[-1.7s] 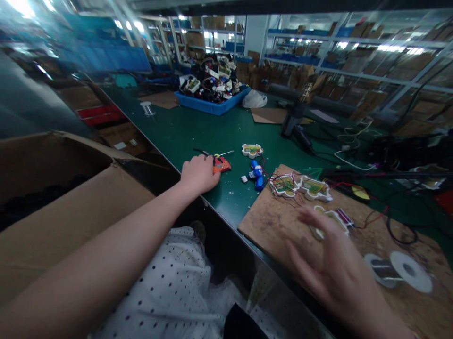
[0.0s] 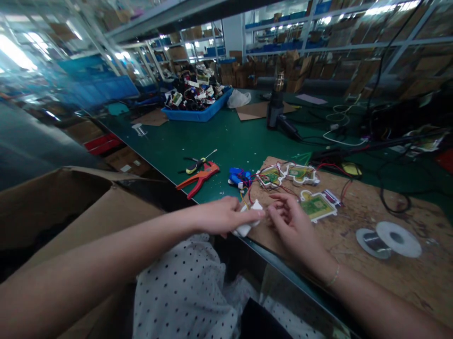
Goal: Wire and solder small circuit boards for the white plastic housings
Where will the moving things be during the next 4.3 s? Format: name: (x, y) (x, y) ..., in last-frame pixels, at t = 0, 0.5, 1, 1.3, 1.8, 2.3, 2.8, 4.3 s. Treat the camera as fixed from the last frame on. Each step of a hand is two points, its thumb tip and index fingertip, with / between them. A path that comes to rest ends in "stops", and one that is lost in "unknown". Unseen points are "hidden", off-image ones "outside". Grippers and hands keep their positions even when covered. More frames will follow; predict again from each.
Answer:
circuit board in white housing: (248, 218) (275, 225) (268, 226) (272, 227) (274, 225) (273, 231) (277, 234) (280, 231)
left hand: (263, 212)/(243, 223) (277, 230)/(265, 219) (267, 231)/(259, 224) (272, 229)/(261, 224) (271, 236)/(271, 239) (235, 187)/(232, 187) (262, 213)/(267, 204) (271, 233)/(280, 208)
right hand: (270, 208)/(271, 197) (292, 220)/(287, 210) (282, 225)/(274, 218) (284, 226)/(277, 223) (280, 241)/(271, 236) (278, 236)/(276, 238) (279, 221)/(277, 226) (283, 224)/(282, 226)

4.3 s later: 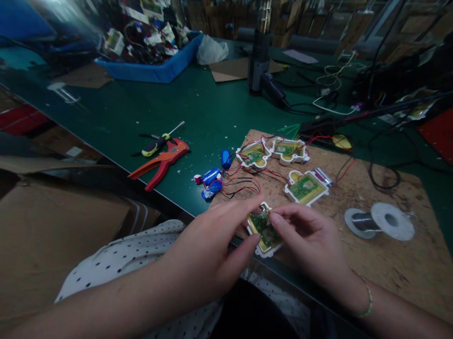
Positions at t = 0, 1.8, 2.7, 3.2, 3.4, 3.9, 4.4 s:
red-orange wire stripper: (164, 160) (178, 171) (227, 241) (230, 244) (228, 245) (227, 244) (230, 240)
circuit board in white housing: (265, 230) (261, 232) (257, 235) stops
left hand: (254, 235)/(266, 200) (168, 197)/(184, 190) (226, 255)/(236, 265) (225, 262)/(239, 259) (226, 263)/(240, 262) (231, 263)/(238, 275) (237, 259)/(231, 282)
right hand: (269, 218)/(268, 220) (271, 219)/(269, 217) (269, 226)/(266, 224) (270, 229)/(265, 225) (270, 230)/(265, 226) (268, 229)/(265, 227) (267, 225)/(266, 228)

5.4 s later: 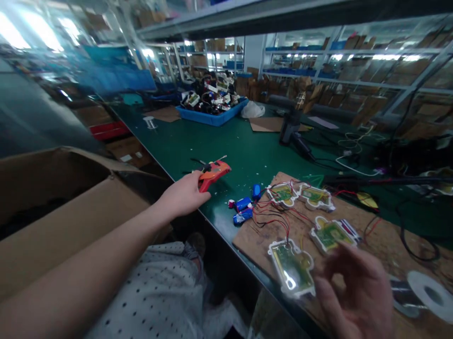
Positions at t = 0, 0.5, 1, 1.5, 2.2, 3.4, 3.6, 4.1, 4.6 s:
small white and pink connector: (231, 204) (229, 205) (227, 205) (224, 205) (256, 240) (250, 237) stops
left hand: (210, 193)/(206, 185) (236, 209)/(236, 193) (223, 227)/(228, 224) (225, 210)/(230, 202) (256, 238)/(251, 236) (256, 236)/(250, 241) (254, 240)/(249, 242) stops
right hand: (314, 272)/(332, 241) (284, 273)/(270, 252) (251, 235)/(249, 231) (243, 233)/(244, 221) (259, 247)/(247, 234) (260, 246)/(246, 235) (261, 249)/(247, 234) (262, 250)/(249, 239) (263, 253)/(250, 235)

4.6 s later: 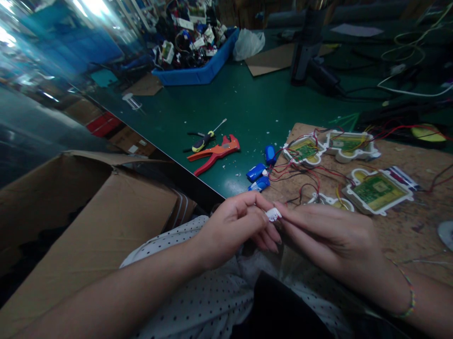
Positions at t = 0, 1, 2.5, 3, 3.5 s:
small white and pink connector: (273, 215) (275, 218) (275, 223) (272, 227) (273, 228)
left hand: (278, 216)/(276, 218) (281, 214)/(275, 221) (279, 222)/(277, 224) (279, 229)/(276, 228) (278, 226)/(276, 227)
right hand: (291, 226)/(273, 211) (293, 229)/(273, 213) (294, 230)/(276, 221) stops

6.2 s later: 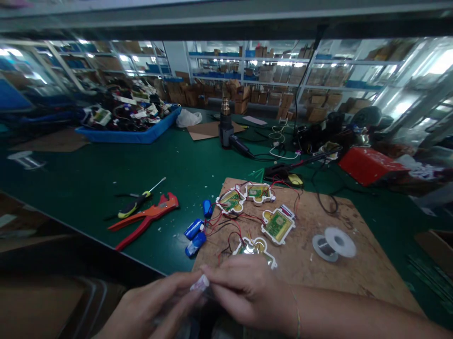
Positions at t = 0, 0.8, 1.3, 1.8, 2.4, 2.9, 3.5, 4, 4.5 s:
small white and pink connector: (202, 282) hidden hidden hidden (194, 293) (194, 298) (188, 295) (190, 300) (191, 298)
left hand: (193, 303)/(205, 278) (193, 326)/(184, 316) (191, 338)/(180, 337) (179, 281)/(177, 291) (188, 306)/(190, 304) (181, 312)/(195, 303) (178, 307)/(191, 300) (190, 313)/(186, 307) (192, 303)/(191, 299)

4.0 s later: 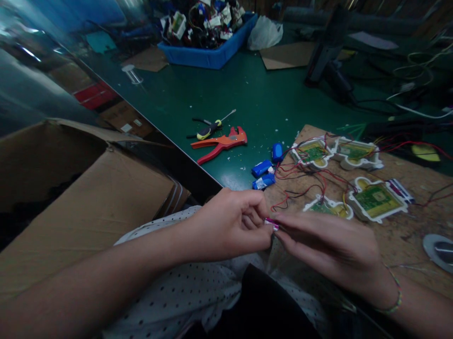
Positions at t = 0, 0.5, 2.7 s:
left hand: (272, 235)/(269, 229) (277, 228)/(272, 225) (264, 225)/(266, 233)

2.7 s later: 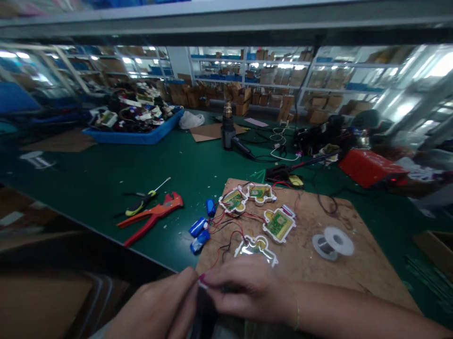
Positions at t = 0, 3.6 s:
small white and pink connector: (202, 282) (215, 290)
right hand: (210, 299)/(205, 285) (222, 299)/(211, 289)

